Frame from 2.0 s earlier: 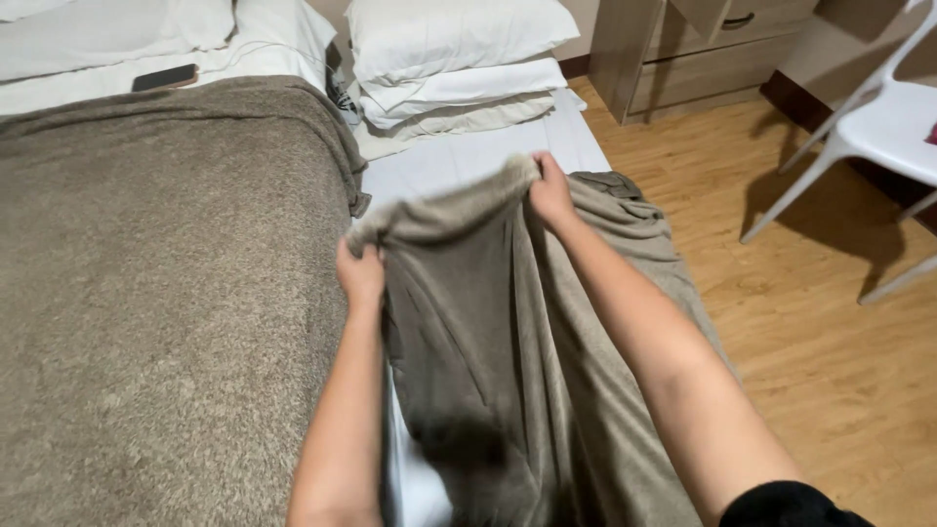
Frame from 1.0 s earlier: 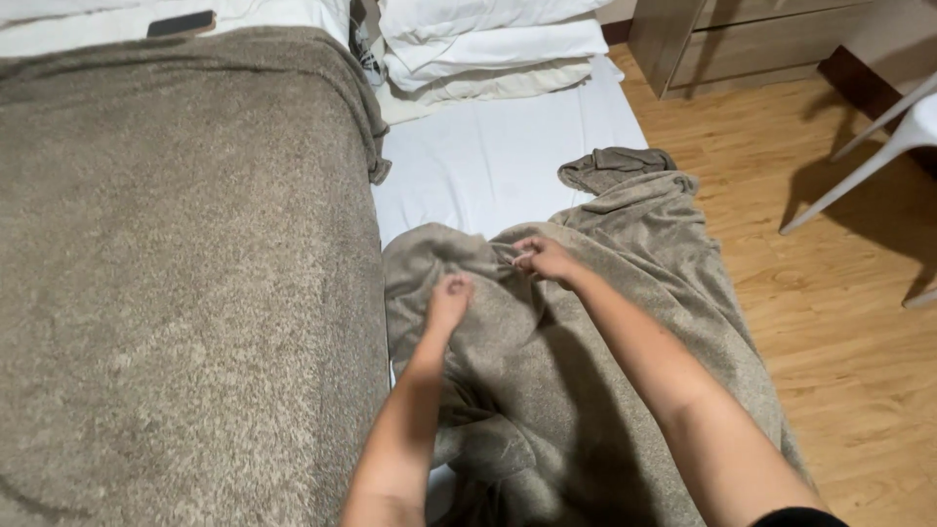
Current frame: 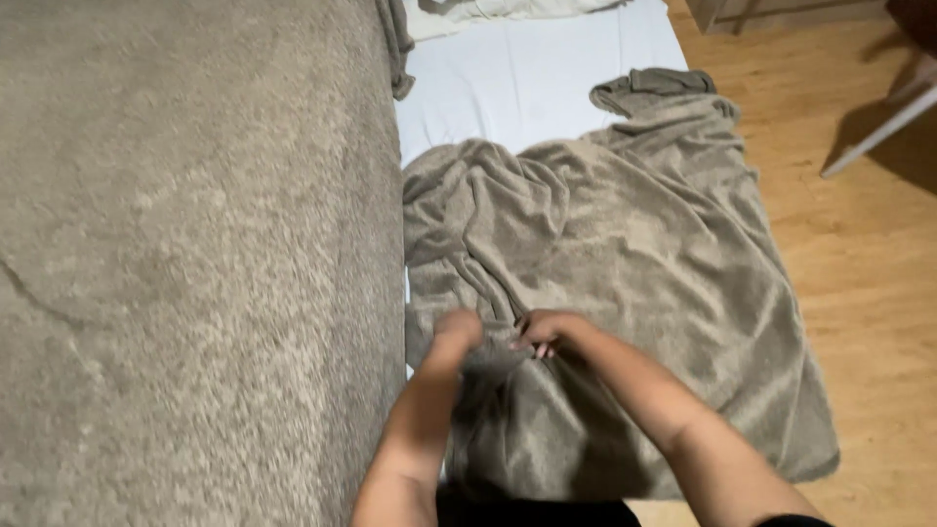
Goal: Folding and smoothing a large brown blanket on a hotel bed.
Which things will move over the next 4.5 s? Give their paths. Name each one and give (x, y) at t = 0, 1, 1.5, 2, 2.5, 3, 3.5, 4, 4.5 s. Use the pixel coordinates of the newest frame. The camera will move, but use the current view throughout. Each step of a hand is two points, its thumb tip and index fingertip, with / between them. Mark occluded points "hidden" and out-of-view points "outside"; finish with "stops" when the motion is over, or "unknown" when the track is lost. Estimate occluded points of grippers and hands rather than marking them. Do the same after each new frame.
large brown fleece blanket: (600, 285) (617, 342) (599, 341) (597, 327) (594, 339) (593, 349) (593, 326) (601, 301) (583, 289)
left hand: (471, 334)/(471, 327) (480, 333)/(473, 333) (444, 408)/(456, 374) (437, 410)/(422, 400) (533, 495)/(524, 463) outside/(525, 502) (558, 388)/(544, 382) (535, 310)/(528, 316) (582, 277)/(563, 271)
right hand: (512, 349)/(518, 330) (446, 453)/(437, 448) (518, 455)/(521, 445) (554, 465)/(555, 462) (576, 490)/(566, 466) (595, 441)/(587, 431) (647, 394)/(670, 383) (683, 325)/(718, 318) (698, 280)/(704, 290)

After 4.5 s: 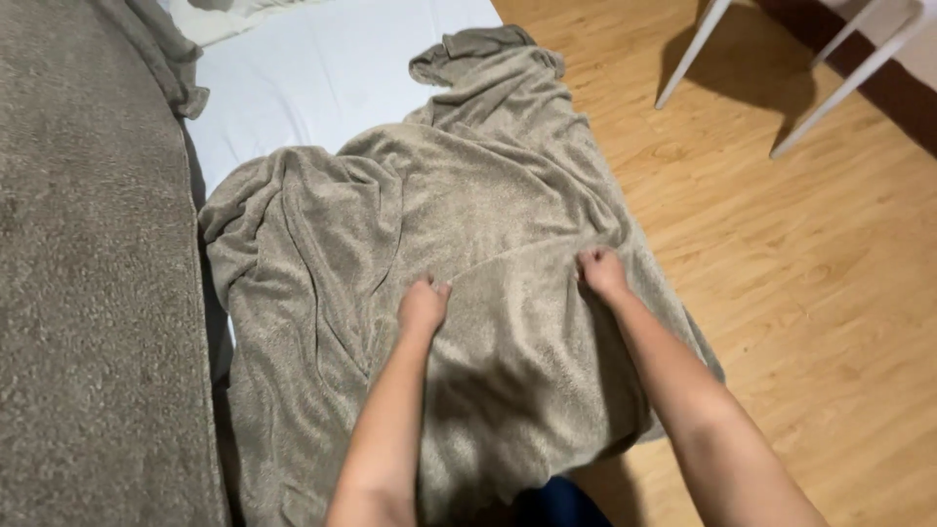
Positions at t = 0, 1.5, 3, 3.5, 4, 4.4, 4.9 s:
large brown fleece blanket: (461, 293) (471, 251) (422, 229) (428, 214) (447, 204) (435, 190) (427, 205)
left hand: (448, 284)/(430, 280) (466, 205)/(449, 187) (452, 208)/(434, 187) (438, 189)/(425, 164) (429, 154)/(407, 148) (401, 109)/(369, 85) (486, 139)/(459, 126)
right hand: (577, 252)/(587, 260) (539, 154)/(543, 150) (515, 171)/(516, 156) (453, 116)/(455, 106) outside (497, 57)/(490, 39) (557, 104)/(558, 99)

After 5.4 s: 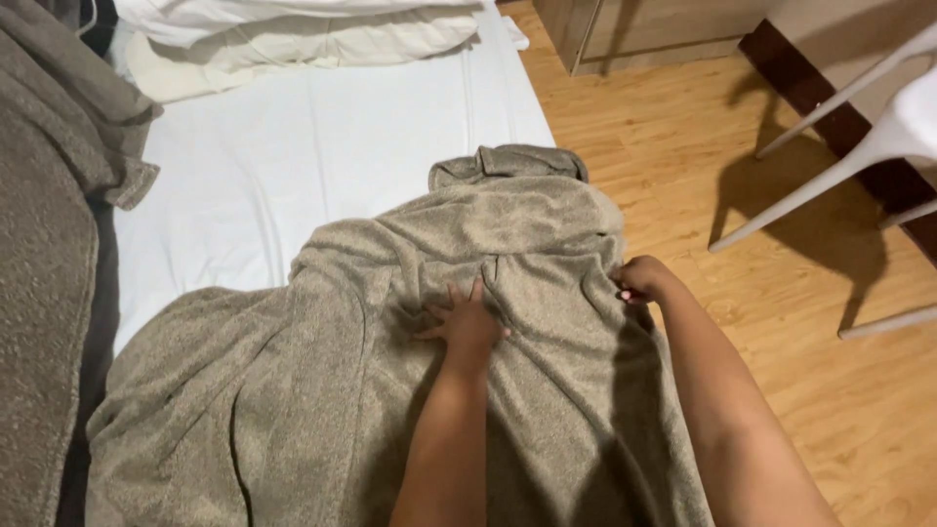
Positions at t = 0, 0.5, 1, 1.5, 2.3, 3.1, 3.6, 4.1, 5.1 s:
large brown fleece blanket: (403, 366) (408, 352) (405, 347) (401, 349) (409, 360) (413, 365) (406, 370) (398, 365) (391, 313)
left hand: (510, 331)/(477, 273) (515, 334)/(479, 276) (516, 332)/(479, 272) (519, 334)/(475, 278) (517, 328)/(482, 272) (501, 301)/(484, 269) (338, 269)/(336, 266) (317, 261)/(298, 254) (318, 189)/(285, 165)
right hand: (613, 272)/(624, 287) (598, 212)/(609, 218) (567, 211)/(573, 199) (545, 229)/(568, 195) (546, 222)/(545, 217) (499, 298)/(507, 284) (417, 346)/(426, 315) (391, 331)/(390, 303) (400, 334)/(397, 313)

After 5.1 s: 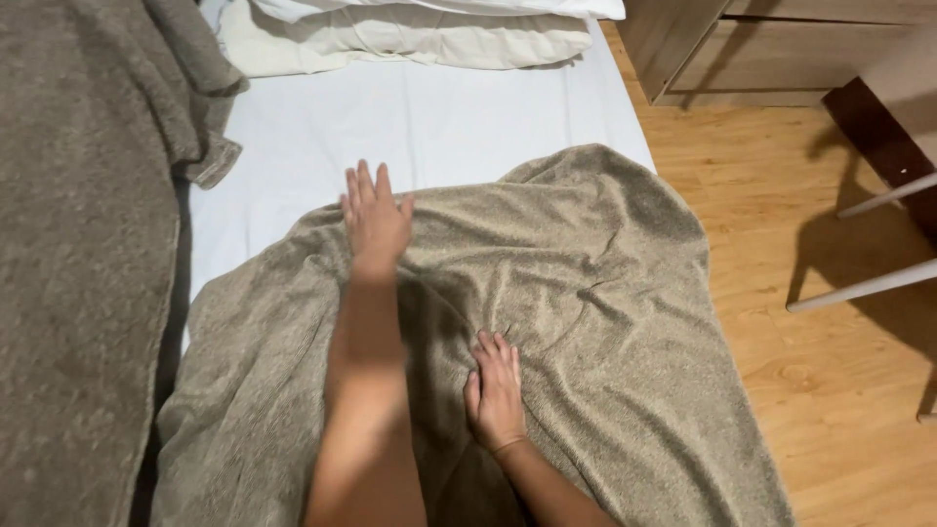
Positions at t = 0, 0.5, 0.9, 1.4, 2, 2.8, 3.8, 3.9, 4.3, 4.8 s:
large brown fleece blanket: (468, 344) (477, 342) (471, 337) (468, 376) (481, 442) outside outside outside outside outside
left hand: (406, 197)/(377, 166) (453, 260)/(430, 248) (439, 181)/(425, 159) (440, 247)/(437, 239) (423, 411)/(416, 361) outside outside outside outside outside
right hand: (478, 370)/(475, 345) (479, 372)/(472, 351) (481, 371)/(474, 350) (472, 381)/(471, 354) (506, 401)/(498, 384) outside outside outside outside outside

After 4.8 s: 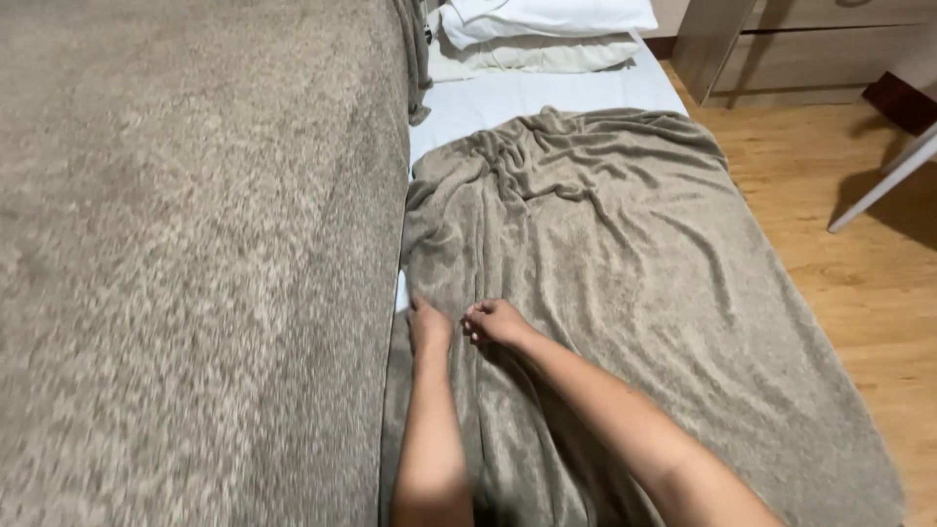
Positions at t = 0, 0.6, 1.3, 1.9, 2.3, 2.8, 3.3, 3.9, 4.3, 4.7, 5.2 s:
large brown fleece blanket: (615, 307) (616, 301) (607, 277) (578, 246) (587, 251) (580, 232) (583, 254) (558, 278) stops
left hand: (443, 303)/(409, 282) (456, 270)/(454, 271) (442, 209)/(442, 216) (489, 195)/(485, 201) (483, 210)/(476, 210) (444, 176)/(420, 157) (452, 230)/(423, 220) (561, 195)/(541, 181) (600, 242)/(571, 218) (665, 290)/(637, 261) (736, 373)/(716, 356)
right hand: (466, 309)/(466, 321) (484, 288)/(475, 291) (504, 276)/(500, 272) (453, 158)/(452, 153) (456, 233)/(459, 230) (427, 110)/(421, 122) (448, 201)/(436, 202) (555, 212)/(554, 204) (590, 260)/(583, 258) (649, 307)/(636, 301) (756, 378)/(739, 370)

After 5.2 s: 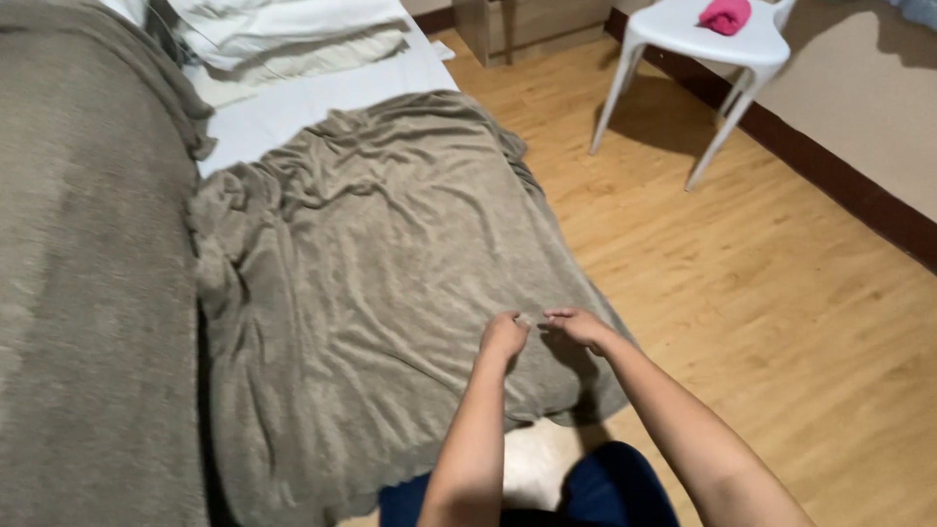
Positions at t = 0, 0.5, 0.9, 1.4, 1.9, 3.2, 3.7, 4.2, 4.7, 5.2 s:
large brown fleece blanket: (395, 293) (395, 293) (395, 291) (382, 275) (385, 271) (400, 303) (393, 291) (409, 264) (396, 275) (391, 273)
left hand: (530, 323)/(518, 312) (552, 338)/(538, 326) (563, 329)/(547, 301) (580, 294)/(540, 260) (574, 281)/(536, 251) (577, 281)/(576, 285) (585, 279)/(581, 284) (593, 160)/(598, 163) (597, 115)/(589, 117) (568, 170)/(558, 157)
right hand: (550, 320)/(542, 315) (564, 314)/(560, 310) (562, 288)/(568, 271) (570, 297)/(573, 298) (565, 304)/(574, 298) (571, 272)/(580, 273) (588, 271)/(597, 278) (592, 277)/(596, 254) (584, 176)/(569, 187) (583, 228)/(565, 196)

